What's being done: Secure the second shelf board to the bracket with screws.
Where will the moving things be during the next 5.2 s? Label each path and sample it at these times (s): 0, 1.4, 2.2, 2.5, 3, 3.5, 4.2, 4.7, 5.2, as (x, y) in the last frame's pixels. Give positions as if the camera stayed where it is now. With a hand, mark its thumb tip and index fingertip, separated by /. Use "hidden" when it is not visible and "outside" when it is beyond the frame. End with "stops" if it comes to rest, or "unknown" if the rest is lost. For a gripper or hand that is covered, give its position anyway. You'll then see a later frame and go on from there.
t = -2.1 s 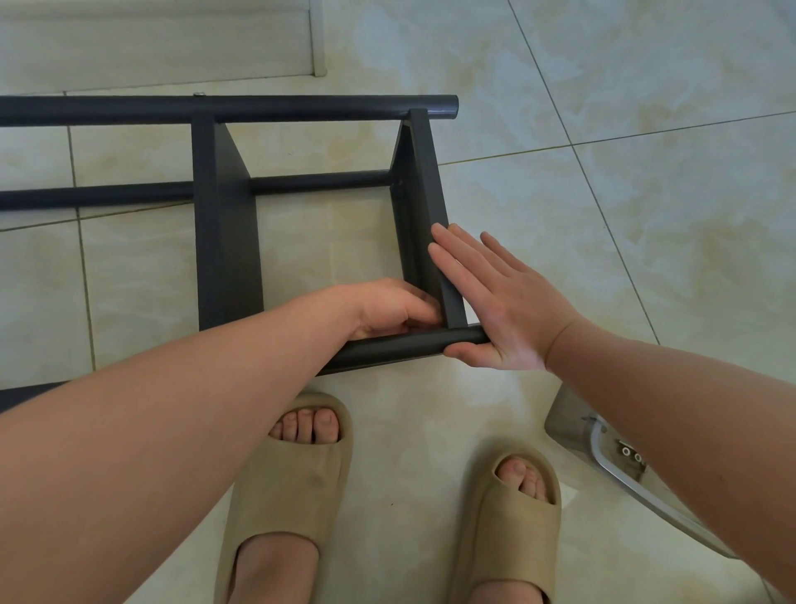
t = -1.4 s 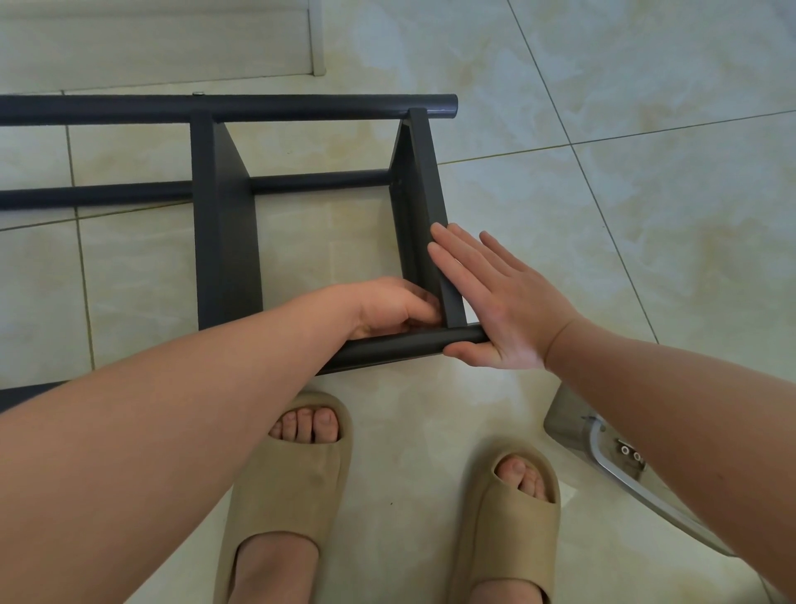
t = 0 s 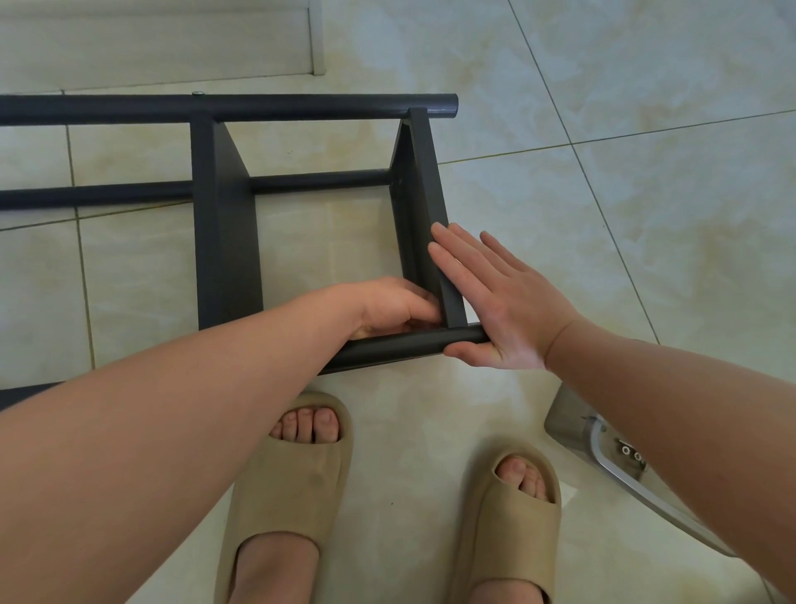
black shelf rack: (226, 230) (220, 219) (218, 246) (234, 264) (198, 211) stops
silver screw: hidden hidden hidden hidden (613, 403) (613, 403) (617, 399) (620, 396) (669, 269)
small metal wrench: hidden hidden hidden hidden hidden hidden (577, 398) (578, 392) (593, 268)
left hand: (445, 327)/(450, 330) (345, 290)/(350, 259) (304, 67)/(309, 83) (285, 39)/(304, 38) (381, 92)/(335, 2) (722, 437)/(716, 343) (602, 406)/(579, 388) (604, 397)/(577, 382) (617, 271)/(615, 288)
right hand: (438, 338)/(440, 241) (485, 312)/(488, 207) (443, 123)/(495, 16) (413, 86)/outside (534, 147)/(577, 29) (742, 429)/(758, 348) (606, 414)/(594, 385) (627, 406)/(633, 403) (718, 276)/(713, 263)

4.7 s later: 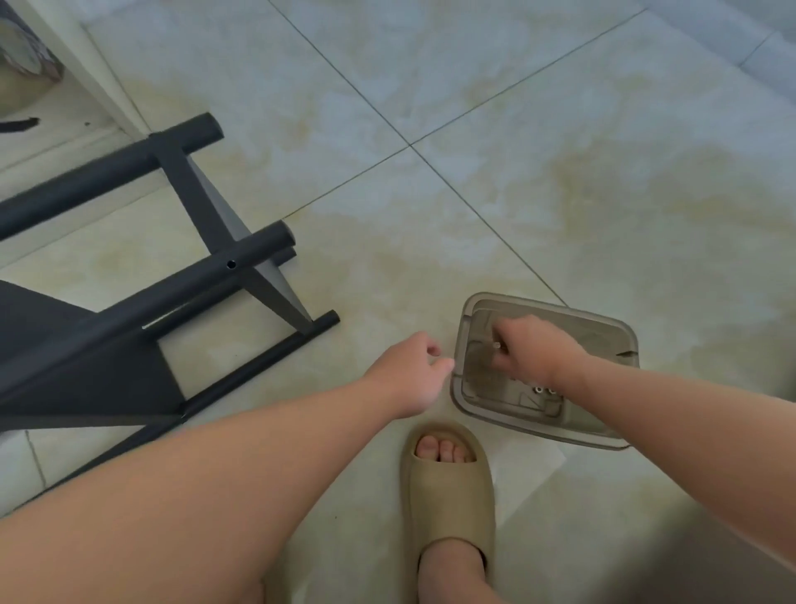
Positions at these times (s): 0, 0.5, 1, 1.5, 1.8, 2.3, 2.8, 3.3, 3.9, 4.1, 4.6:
black shelf rack: (93, 342) (93, 342) (88, 321) (80, 304) (77, 304) (80, 304) (84, 305) stops
silver screw: (496, 345) (349, 251) (239, 269) (246, 264) (233, 268) (230, 277) stops
small metal wrench: (434, 359) (262, 279) hidden hidden hidden hidden hidden hidden hidden hidden hidden
left hand: (449, 354)/(438, 349) (277, 274)/(290, 285) (181, 243)/(183, 280) (211, 232)/(230, 268) (218, 232)/(235, 267) stops
right hand: (499, 352)/(504, 347) (362, 246)/(357, 238) (261, 265)/(245, 267) (267, 276)/(258, 274) (249, 274)/(226, 279) (243, 274)/(233, 277) (246, 272)/(239, 275) (238, 268)/(234, 274) (244, 270)/(235, 275) (248, 265)/(238, 277) (247, 271)/(239, 274)

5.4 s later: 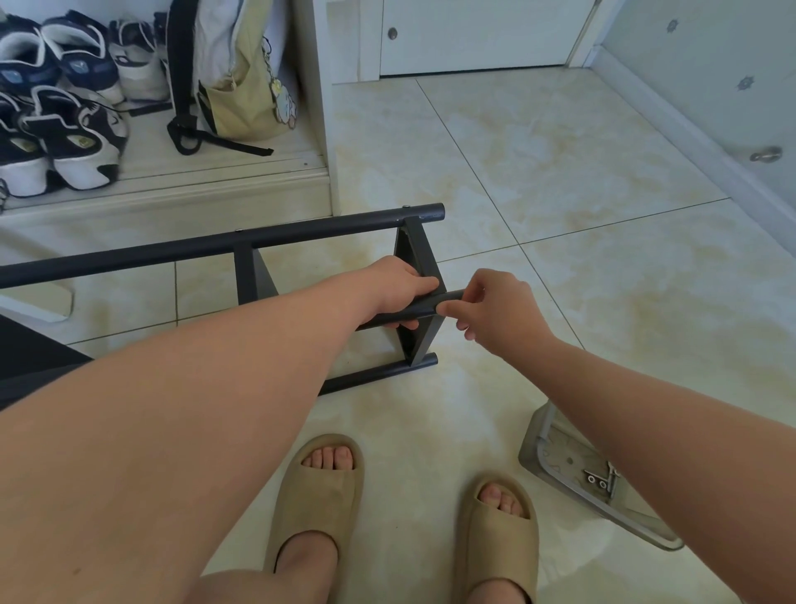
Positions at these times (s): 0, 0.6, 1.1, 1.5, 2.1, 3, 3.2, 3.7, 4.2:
black shelf rack: (254, 286) (253, 315) (253, 315) (253, 315) (253, 315) (267, 298) (264, 303) (263, 304) (261, 401)
left hand: (437, 280)/(429, 302) (513, 282)/(500, 278) (562, 441)/(533, 412) (544, 432)/(536, 427) (542, 384)/(535, 401) (395, 277)/(395, 292) (416, 270)/(400, 286) (442, 345)/(421, 356) (440, 533)/(414, 569)
right hand: (444, 307)/(470, 311) (549, 359)/(556, 355) (616, 471)/(608, 461) (602, 488)/(587, 474) (604, 427)/(602, 422) (448, 307)/(462, 282) (443, 306)/(453, 290) (449, 390)/(472, 382) outside/(466, 603)

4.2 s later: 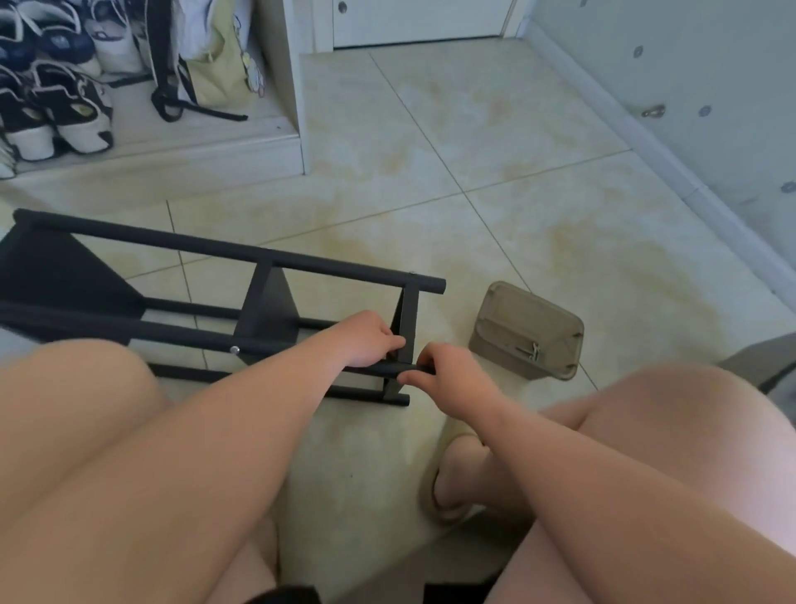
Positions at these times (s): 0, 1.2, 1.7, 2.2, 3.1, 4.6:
black shelf rack: (265, 318) (269, 334) stops
left hand: (404, 337)/(390, 357) (386, 367)/(395, 377) (397, 354)/(405, 355) (415, 368)/(414, 373) (408, 385)/(406, 392) (409, 387)/(412, 394)
right hand: (397, 372)/(422, 373) (404, 421)/(423, 310) (411, 404)/(423, 298) stops

